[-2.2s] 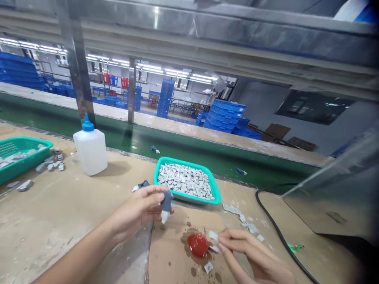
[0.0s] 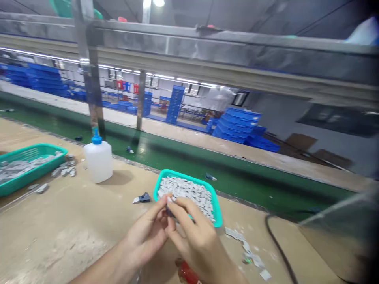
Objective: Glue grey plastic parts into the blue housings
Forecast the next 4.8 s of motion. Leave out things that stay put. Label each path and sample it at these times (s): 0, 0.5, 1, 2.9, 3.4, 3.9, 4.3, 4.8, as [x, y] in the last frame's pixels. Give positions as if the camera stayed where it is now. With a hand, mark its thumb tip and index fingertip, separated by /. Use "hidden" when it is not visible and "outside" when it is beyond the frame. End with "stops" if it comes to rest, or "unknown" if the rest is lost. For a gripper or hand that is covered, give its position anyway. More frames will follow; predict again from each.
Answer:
blue housing with grey tip: [170, 210] [116, 173] [119, 173] [128, 202] stops
blue housing with grey tip: [130, 150] [130, 150] [130, 150] [130, 150] [130, 150] [124, 176] [120, 197] [113, 204]
blue housing with grey tip: hidden hidden hidden [263, 187] [263, 187] [230, 176] [206, 168] [136, 213]
left hand: [166, 197]/[172, 196] [120, 171]/[121, 168] [121, 169]/[124, 168] unknown
right hand: [177, 217]/[163, 204] [127, 149]/[125, 151] [119, 142]/[121, 141] unknown

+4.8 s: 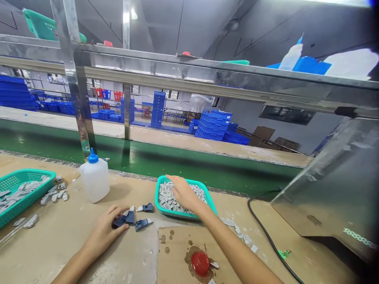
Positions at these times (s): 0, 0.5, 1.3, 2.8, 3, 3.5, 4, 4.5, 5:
blue housing with grey tip: [119, 221] [116, 212] [178, 221] [168, 238] [172, 244] [181, 246] [189, 248] [199, 254] [198, 256]
small grey plastic part: hidden hidden hidden [203, 257] [203, 259] [203, 257] [201, 255] [207, 258] [201, 265]
left hand: [125, 221]/[130, 209] [117, 213]/[118, 207] [184, 209]/[170, 215] [164, 240]/[165, 217] [167, 243]/[170, 221] [181, 247]/[180, 230] [188, 254]/[188, 242] [196, 262]/[195, 251] [198, 265]/[196, 255]
right hand: [169, 191]/[160, 181] [178, 187]/[173, 185] [185, 212]/[185, 212] [210, 264]/[208, 264] [208, 264]/[205, 264] [209, 264]/[206, 263] [211, 260]/[207, 259] [212, 267]/[210, 263] [211, 273]/[207, 271]

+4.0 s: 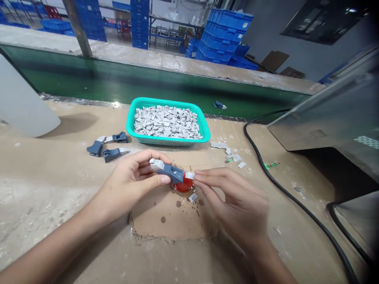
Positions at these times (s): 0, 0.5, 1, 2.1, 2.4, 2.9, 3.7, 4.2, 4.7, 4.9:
blue housing with grey tip: [169, 170] [185, 177] [183, 181] [180, 190] [214, 169] [125, 79] [94, 75] stops
blue housing with grey tip: [220, 105] [220, 105] [220, 105] [220, 105] [220, 105] [220, 105] [167, 38] hidden [183, 115] [149, 143]
small grey plastic part: [190, 175] [198, 178] [189, 186] [179, 198] hidden hidden hidden hidden hidden hidden
small grey plastic part: hidden hidden hidden hidden hidden hidden hidden hidden [187, 133] [187, 153]
left hand: [171, 176]/[172, 163] [182, 184]/[181, 173] [185, 187]/[183, 176] [182, 178]/[175, 159] [195, 173]/[197, 158] [123, 88]/[124, 82] [155, 82]/[153, 85] [161, 111]/[160, 109] [190, 122]/[189, 129] [180, 146]/[174, 158]
right hand: [204, 178]/[198, 178] [206, 186]/[204, 184] [202, 192]/[198, 193] [191, 203]/[180, 199] [202, 198]/[183, 201] [223, 120]/[222, 114] [188, 122]/[186, 122] [188, 115]/[179, 116] [187, 130]/[188, 134] [205, 158]/[187, 164]

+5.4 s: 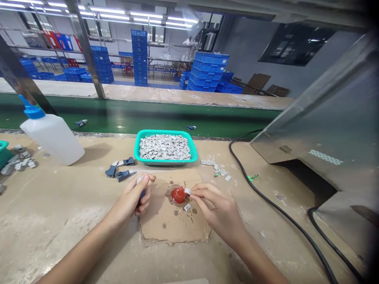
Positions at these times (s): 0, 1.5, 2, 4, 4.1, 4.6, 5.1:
blue housing with grey tip: [141, 190] [159, 196] [156, 192] [113, 125] stops
blue housing with grey tip: [191, 127] [191, 127] [191, 127] [149, 162] [145, 181] [137, 212] [134, 210]
small grey plastic part: [188, 191] [167, 195] [159, 190] hidden hidden hidden hidden
small grey plastic part: hidden hidden hidden hidden hidden [147, 210] [184, 191]
left hand: [150, 176]/[155, 179] [162, 200]/[163, 194] [160, 197]/[157, 193] [155, 138]/[151, 130] [159, 161]/[159, 158] [155, 211]/[156, 211] [139, 207]/[145, 183]
right hand: [195, 192]/[190, 195] [174, 197]/[169, 195] [168, 205]/[157, 195] [172, 156]/[166, 148] [169, 166]/[160, 161] [165, 218]/[148, 216] [189, 196]/[185, 195]

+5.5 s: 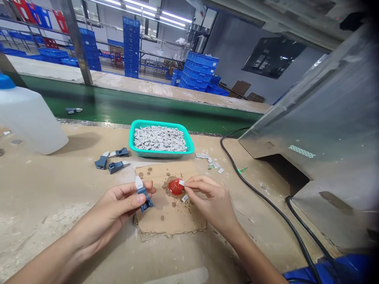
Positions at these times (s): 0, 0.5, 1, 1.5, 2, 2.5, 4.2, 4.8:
blue housing with grey tip: [120, 152] [120, 152] [120, 152] [120, 152] [120, 152] [120, 152] [152, 274] [148, 240]
blue housing with grey tip: [143, 196] [131, 186] [141, 195] [141, 205] [142, 195] [123, 168] [87, 124] [87, 124]
small grey plastic part: [182, 182] [179, 177] [183, 174] [159, 205] [153, 199] hidden hidden hidden
small grey plastic part: hidden hidden hidden hidden hidden hidden [181, 258] [179, 184]
left hand: [149, 193]/[151, 182] [144, 184]/[147, 173] [154, 203]/[151, 195] [157, 217]/[154, 206] [155, 207]/[155, 192] [125, 163]/[131, 149] [181, 264]/[176, 241] [163, 253]/[157, 225]
right hand: [188, 186]/[182, 188] [188, 178]/[184, 183] [191, 179]/[187, 184] [167, 208]/[159, 211] [167, 214]/[153, 210] [179, 157]/[167, 151] [199, 247]/[192, 261] [186, 186]/[185, 190]

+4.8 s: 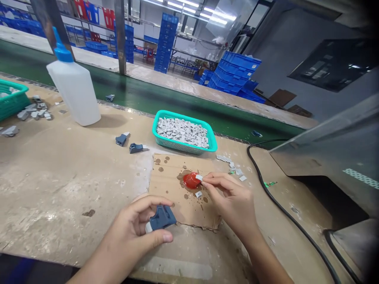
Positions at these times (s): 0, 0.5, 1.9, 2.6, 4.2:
blue housing with grey tip: [122, 139] [122, 139] [122, 139] [122, 139] [158, 277]
blue housing with grey tip: [160, 219] [162, 216] [172, 253] [155, 87] [131, 96]
small grey plastic part: [199, 177] [203, 176] [176, 247] hidden hidden
left hand: [176, 234]/[172, 207] [168, 217]/[172, 201] [181, 256]/[185, 261] [157, 94]/[155, 92] outside
right hand: [207, 181]/[205, 185] [211, 180]/[208, 182] [188, 264]/outside [205, 137]/[198, 138] unknown

